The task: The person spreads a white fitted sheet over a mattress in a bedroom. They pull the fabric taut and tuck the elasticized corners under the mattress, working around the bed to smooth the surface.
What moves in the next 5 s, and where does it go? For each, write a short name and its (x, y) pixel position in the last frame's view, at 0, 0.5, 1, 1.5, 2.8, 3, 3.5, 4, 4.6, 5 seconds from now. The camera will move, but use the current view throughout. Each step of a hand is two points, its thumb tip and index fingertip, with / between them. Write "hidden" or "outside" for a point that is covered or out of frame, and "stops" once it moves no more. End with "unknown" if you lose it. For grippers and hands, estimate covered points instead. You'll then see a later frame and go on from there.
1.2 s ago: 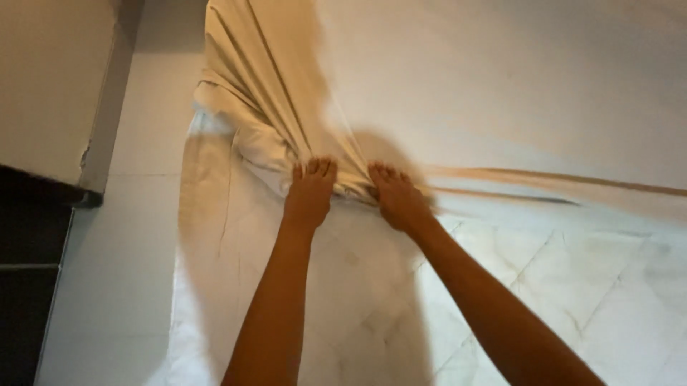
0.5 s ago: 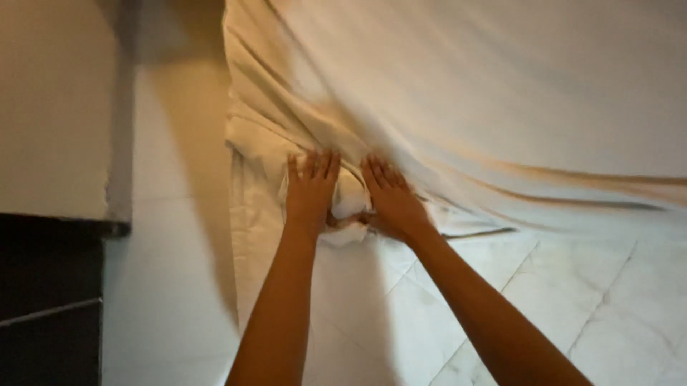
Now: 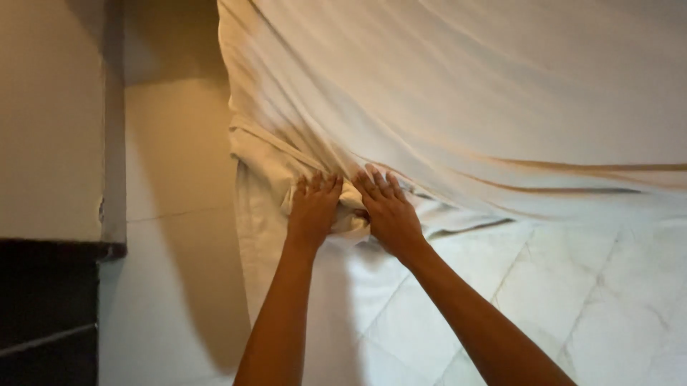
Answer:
white fitted sheet: (440, 113) (438, 124) (412, 151) (426, 113) (428, 116) (425, 114) (422, 128) (413, 168) (403, 161) (431, 126)
left hand: (329, 200)/(338, 173) (299, 212)/(313, 188) (328, 251)/(313, 205) (319, 158)/(330, 130) (371, 175)/(387, 133) (371, 148)/(378, 130) (365, 224)/(368, 198) (352, 284)/(353, 255) (333, 272)/(337, 246) (360, 154)/(352, 123)
right hand: (358, 211)/(357, 175) (354, 213)/(337, 182) (353, 232)/(348, 193) (391, 163)/(373, 135) (387, 191)/(393, 137) (389, 165)/(388, 131) (389, 225)/(379, 198) (378, 283)/(366, 254) (371, 279)/(361, 247) (405, 163)/(399, 142)

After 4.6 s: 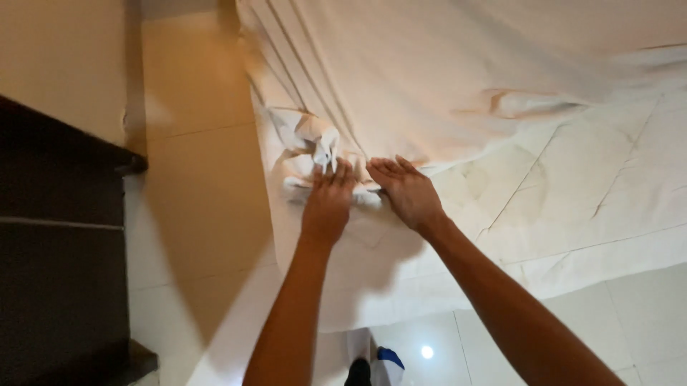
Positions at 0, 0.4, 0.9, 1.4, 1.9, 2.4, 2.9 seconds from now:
white fitted sheet: (413, 70) (441, 38) (449, 39) (408, 96) (356, 178) (334, 259) (332, 290)
left hand: (345, 188)/(348, 162) (371, 70)/(363, 38) (381, 109)/(387, 68) (333, 193)/(349, 168) (303, 283)/(321, 252) (289, 359)/(307, 329) (289, 378)/(287, 330)
right hand: (381, 192)/(371, 160) (415, 80)/(409, 61) (401, 111)/(401, 60) (360, 208)/(358, 171) (347, 297)/(334, 257) (349, 372)/(321, 338) outside/(324, 342)

